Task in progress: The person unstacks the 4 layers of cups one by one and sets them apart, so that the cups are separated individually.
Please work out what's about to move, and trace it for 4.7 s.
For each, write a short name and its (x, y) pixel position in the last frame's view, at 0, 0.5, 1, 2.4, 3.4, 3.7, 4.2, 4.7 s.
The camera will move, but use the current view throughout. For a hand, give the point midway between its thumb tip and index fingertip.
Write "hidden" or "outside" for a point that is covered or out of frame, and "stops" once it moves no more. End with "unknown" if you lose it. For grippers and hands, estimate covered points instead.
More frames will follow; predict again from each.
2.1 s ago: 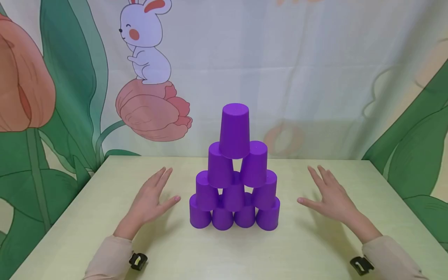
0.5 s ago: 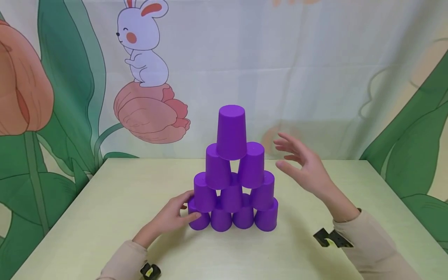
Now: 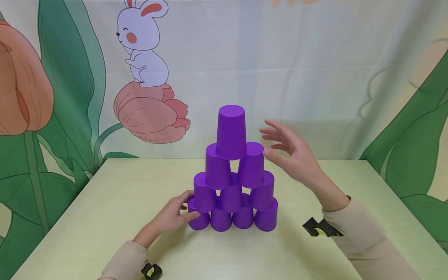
purple plastic cup: (232, 132) (232, 132) (231, 133) (271, 126) (297, 134) (297, 140) (295, 148) (294, 155)
right hand: (260, 136) (244, 129) (231, 130) (267, 129) (289, 136) (289, 142) (288, 148) (287, 154)

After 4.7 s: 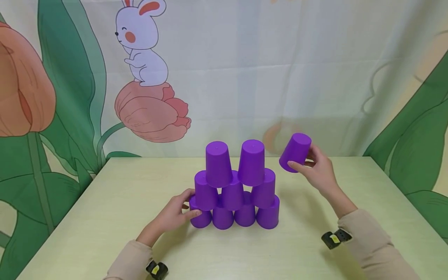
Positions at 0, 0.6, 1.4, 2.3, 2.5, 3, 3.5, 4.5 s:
purple plastic cup: (295, 152) (292, 162) (294, 169) (295, 176) stops
right hand: (289, 152) (286, 160) (290, 167) (291, 171) (291, 171) (294, 166) (295, 163) (281, 164)

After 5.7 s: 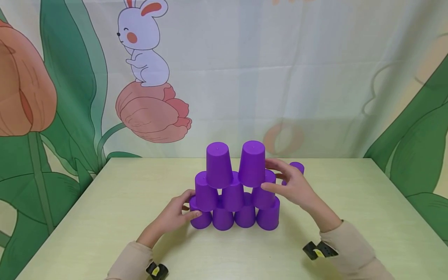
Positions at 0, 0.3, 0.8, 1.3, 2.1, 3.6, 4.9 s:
purple plastic cup: (253, 163) (253, 163) (252, 163) (256, 162) (272, 160) (296, 153) (316, 160)
right hand: (259, 169) (254, 170) (248, 171) (251, 169) (265, 168) (290, 157) (305, 161)

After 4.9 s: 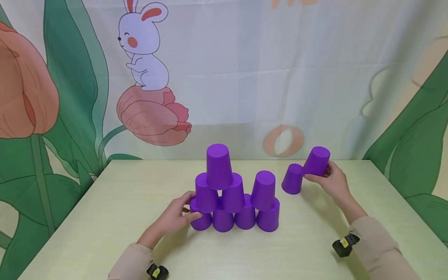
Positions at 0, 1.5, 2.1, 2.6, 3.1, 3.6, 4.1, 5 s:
purple plastic cup: (316, 163) (315, 184) (314, 186) stops
right hand: (305, 165) (307, 180) (307, 185) (311, 182) (313, 178) (316, 175) (312, 175) (288, 169)

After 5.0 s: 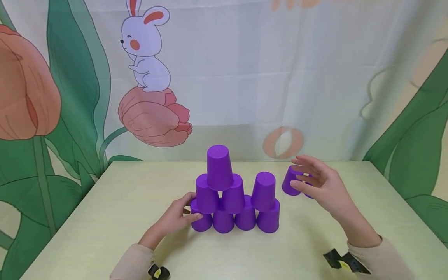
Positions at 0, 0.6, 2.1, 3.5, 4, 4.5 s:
purple plastic cup: (220, 168) (220, 168) (220, 168) (235, 170) (253, 171) (272, 172)
right hand: (288, 167) (262, 165) (222, 161) (234, 166) (252, 166) (270, 168)

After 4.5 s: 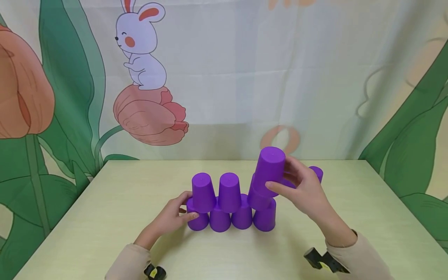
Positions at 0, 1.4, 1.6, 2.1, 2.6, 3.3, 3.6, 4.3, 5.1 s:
purple plastic cup: (269, 171) (312, 173) (318, 174) (332, 173) (341, 174) (339, 176) (337, 176) (334, 183) (333, 183)
right hand: (266, 167) (306, 169) (311, 169) (324, 168) (334, 169) (332, 170) (331, 170) (327, 177) (334, 171)

